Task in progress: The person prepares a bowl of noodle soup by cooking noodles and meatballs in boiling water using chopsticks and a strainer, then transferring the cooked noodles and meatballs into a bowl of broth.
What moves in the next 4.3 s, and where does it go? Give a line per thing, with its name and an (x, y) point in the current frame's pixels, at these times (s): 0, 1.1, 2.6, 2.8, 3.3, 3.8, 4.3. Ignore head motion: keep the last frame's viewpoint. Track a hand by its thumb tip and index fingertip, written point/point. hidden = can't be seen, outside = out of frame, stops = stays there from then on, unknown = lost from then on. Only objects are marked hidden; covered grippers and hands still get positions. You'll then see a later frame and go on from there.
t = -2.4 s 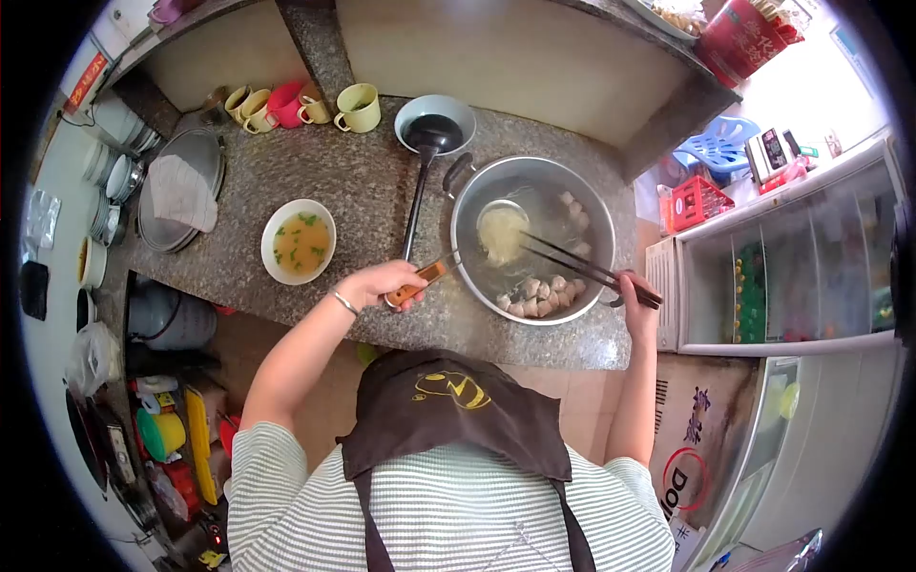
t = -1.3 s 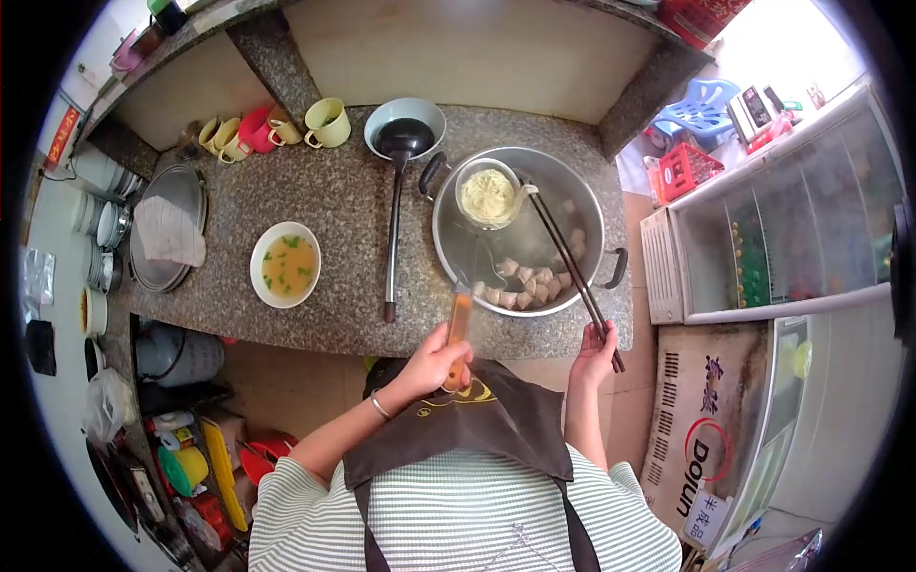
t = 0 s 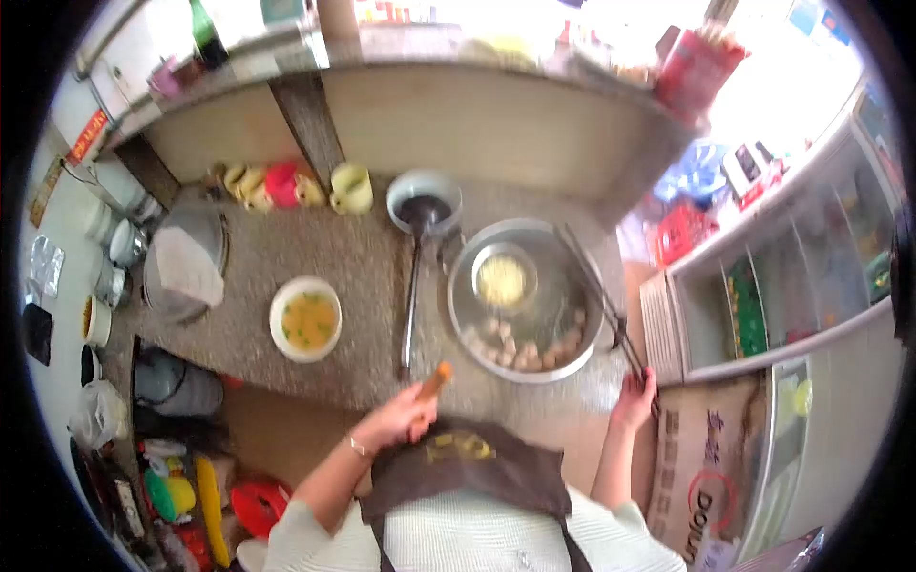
mesh strainer with wooden handle: (502, 280) (254, 322) (322, 248) (449, 232) (534, 304) (495, 325) (506, 295)
pair of long dark chopsticks: (608, 310) (402, 326) (439, 341) (416, 325) stops
large clump of yellow noodles: (501, 280) (302, 300) (306, 316) stops
scoop of meatballs: hidden hidden hidden hidden hidden (479, 324) (502, 298)
left hand: (434, 405)/(433, 404) (237, 457)/(231, 432) (284, 439)/(279, 412) (378, 425)/(387, 408) (389, 422)/(392, 415) (398, 430)/(398, 421) (410, 427)/(408, 417)
right hand: (653, 378)/(650, 369) (479, 369)/(469, 361) (471, 394)/(447, 389) (376, 405)/(369, 383) (543, 414)/(542, 406) (550, 411)/(536, 409) (535, 383)/(528, 380)

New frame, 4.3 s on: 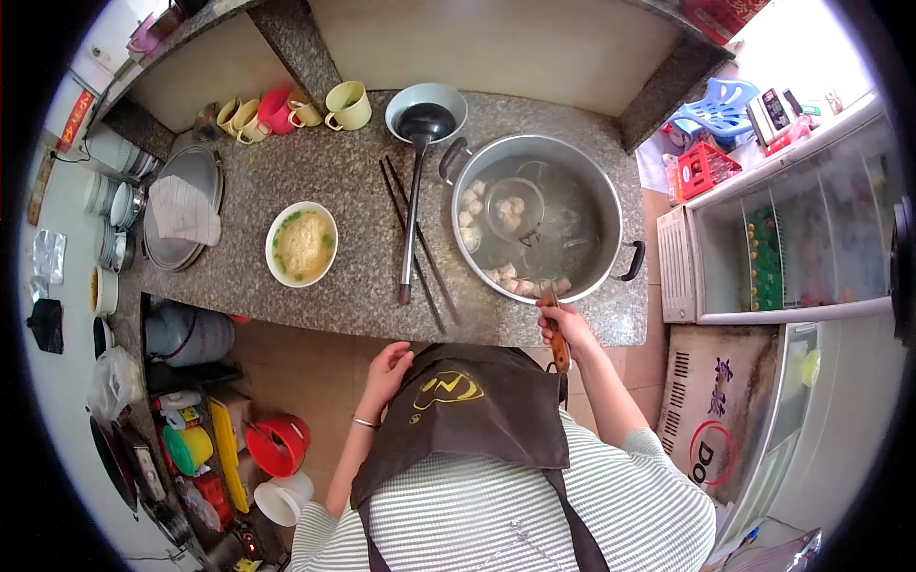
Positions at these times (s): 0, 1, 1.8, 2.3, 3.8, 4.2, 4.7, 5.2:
mesh strainer with wooden handle: (514, 209) (512, 192) (521, 194) (513, 201) (309, 154) (292, 146) (353, 130) (486, 111)
pair of long dark chopsticks: (418, 243) (418, 243) (418, 243) (418, 243) (418, 243) (424, 258) (467, 314) (518, 247)
scoop of meatballs: (510, 212) (512, 194) (517, 193) (516, 202) (301, 239) stops
left hand: (409, 355)/(408, 344) (407, 360)/(405, 349) (398, 356)/(397, 346) (358, 358)/(357, 348) (308, 369)/(314, 368) (297, 369)/(301, 365) (330, 339)/(335, 336) (386, 302)/(394, 291)
right hand: (545, 309)/(538, 305) (517, 266)/(518, 272) (556, 313)/(545, 306) (529, 317)/(522, 310) (418, 301)/(433, 284) (433, 330)/(445, 307) (480, 359)/(469, 354) (518, 249)/(520, 250)

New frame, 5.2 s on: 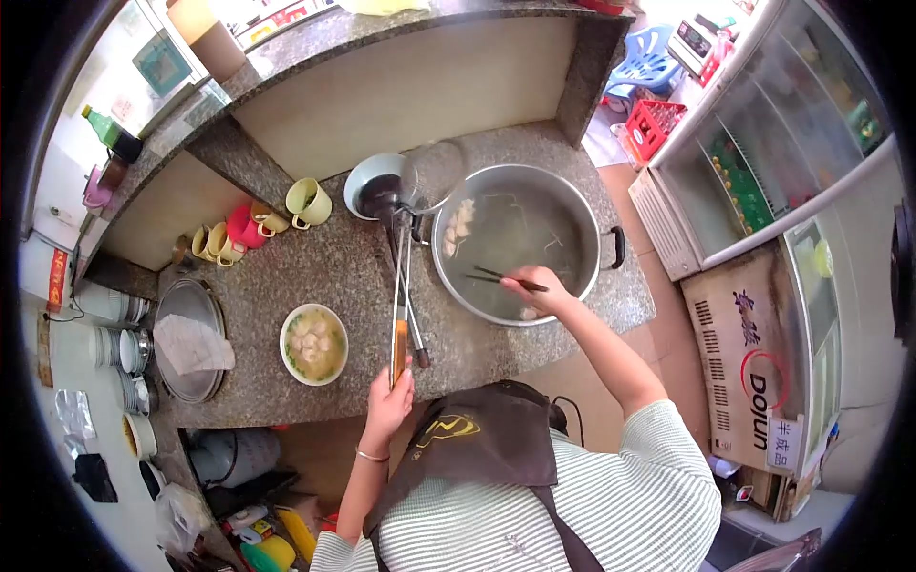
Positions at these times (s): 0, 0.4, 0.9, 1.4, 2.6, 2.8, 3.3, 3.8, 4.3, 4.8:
mesh strainer with wooden handle: (431, 176) (504, 197) (519, 255) (489, 246) (507, 268) (495, 255) (486, 253) (475, 245) (467, 218) (472, 223)
pair of long dark chopsticks: (507, 280) (575, 247) (584, 270) (570, 263) (587, 254) (607, 222) (567, 254) (604, 243) (527, 239) (559, 241)
small clump of yellow noodles: hidden hidden hidden (497, 255) (504, 271) (499, 261) (483, 258) (478, 250) (469, 223) (465, 224)
left hand: (408, 376)/(411, 363) (447, 308)/(437, 309) (438, 321)/(430, 331) (422, 336)/(420, 344) (436, 347)/(436, 359) (422, 356)/(430, 367) (438, 347)/(429, 345) (421, 352)/(426, 359) (411, 367)/(424, 361) (431, 345)/(430, 348)
right hand: (506, 285)/(508, 284) (570, 243)/(571, 241) (608, 263)/(600, 268) (577, 260)/(576, 256) (615, 249)/(609, 248) (632, 222)/(626, 218) (588, 250)/(581, 250) (594, 241)/(594, 237) (526, 244)/(525, 242) (554, 238)/(554, 236)

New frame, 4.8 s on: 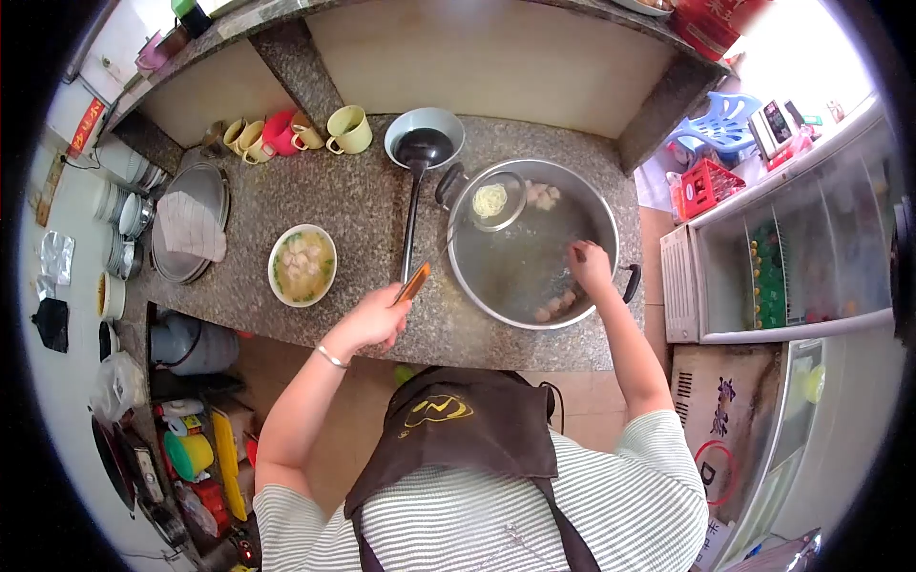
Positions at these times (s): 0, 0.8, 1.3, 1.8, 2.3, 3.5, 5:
mesh strainer with wooden handle: (497, 202) (508, 243) (498, 224) (495, 249) (498, 219) (262, 290) (482, 191)
pair of long dark chopsticks: (577, 256) (607, 289) (646, 270) (583, 277) (636, 266) (571, 240) (570, 257)
small clump of yellow noodles: (490, 200) (504, 240) (502, 217) (494, 240) (507, 212) (293, 272) (302, 280)
left hand: (410, 305)/(408, 308) (405, 305)/(403, 316) (404, 327)/(406, 335) (417, 324)/(412, 331) (395, 348)/(405, 351) (285, 446)/(269, 428) (373, 383)/(368, 358)
right hand: (573, 250)/(573, 248) (635, 297)/(627, 293) (675, 282)/(664, 276) (623, 291)/(612, 287) (693, 305)/(683, 294) (639, 262)/(627, 253) (566, 257)/(566, 254)

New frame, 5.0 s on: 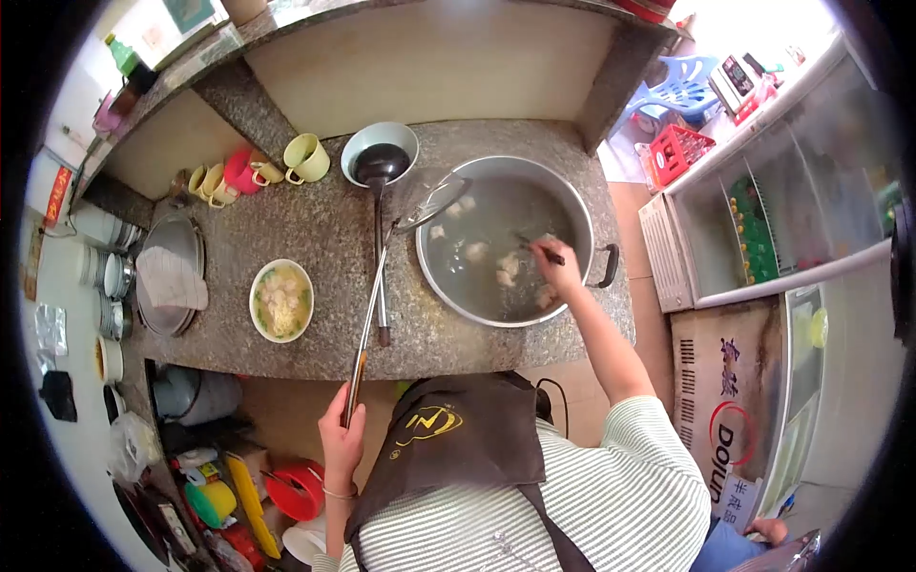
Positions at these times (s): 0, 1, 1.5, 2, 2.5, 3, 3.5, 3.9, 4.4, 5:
mesh strainer with wooden handle: (434, 202) (482, 223) (499, 212) (471, 172) (377, 156) stops
pair of long dark chopsticks: (541, 249) (554, 273) (579, 268) (613, 261) (581, 258) (454, 298) (413, 301) (410, 311) (401, 297) (401, 297)
left hand: (362, 408)/(353, 384) (401, 340)/(395, 322) (427, 316)/(426, 319) (389, 343)/(375, 316) (367, 308)/(345, 292) (367, 340)/(349, 322) (348, 483)/(350, 480) (355, 526)/(357, 523) (361, 507)/(363, 505) (356, 506)/(355, 502)
right hand: (537, 250)/(537, 247) (554, 272)/(553, 267) (614, 286)/(606, 280) (666, 290)/(655, 284) (643, 296)/(632, 287) (473, 343)/(465, 336) (405, 349)/(385, 344) (396, 379)/(394, 369) (499, 353)/(505, 352) (510, 369)/(512, 370)

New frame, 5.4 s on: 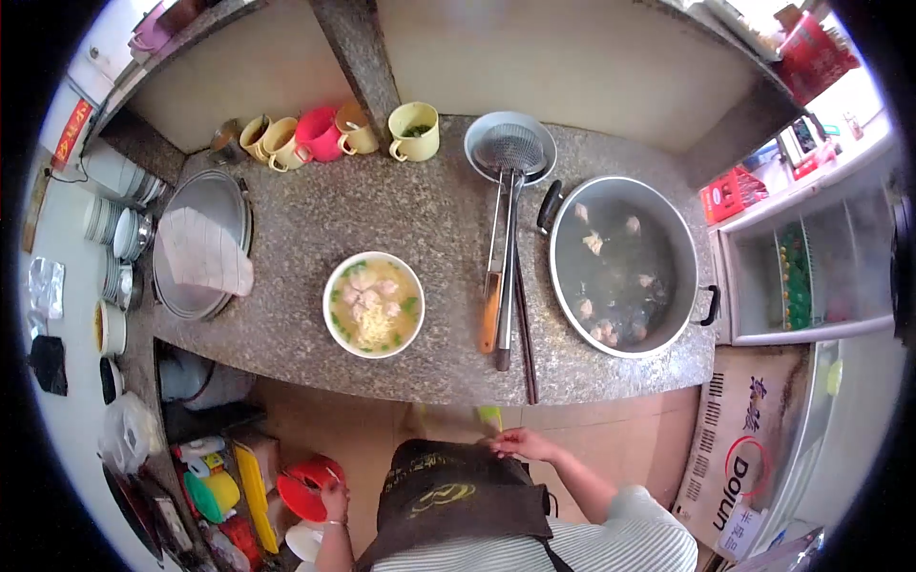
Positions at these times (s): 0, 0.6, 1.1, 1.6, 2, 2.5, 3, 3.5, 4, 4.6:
mesh strainer with wooden handle: (511, 152) (548, 141) (665, 244) (653, 256) (654, 318) (611, 262) (604, 254) (646, 262) (659, 286) (650, 308)
scoop of meatballs: hidden hidden hidden hidden (673, 337) (630, 279) (630, 271) (678, 283) (683, 305) (659, 325)
left hand: (343, 483)/(339, 477) (298, 409)/(299, 406) (332, 415)/(337, 416) (425, 478)/(424, 475) (435, 483)/(434, 479) (439, 494)/(438, 489) (446, 488)/(442, 484) (448, 466)/(445, 462) (417, 444)/(418, 445) (427, 420)/(427, 420)
right hand: (502, 440)/(499, 440) (493, 321)/(527, 293) (627, 309)/(629, 310) (713, 365)/(711, 338) (720, 379)/(712, 384) (681, 331)/(671, 335) (679, 353)/(668, 355) (718, 406)/(706, 404) (670, 437)/(671, 428) (639, 468)/(643, 460)

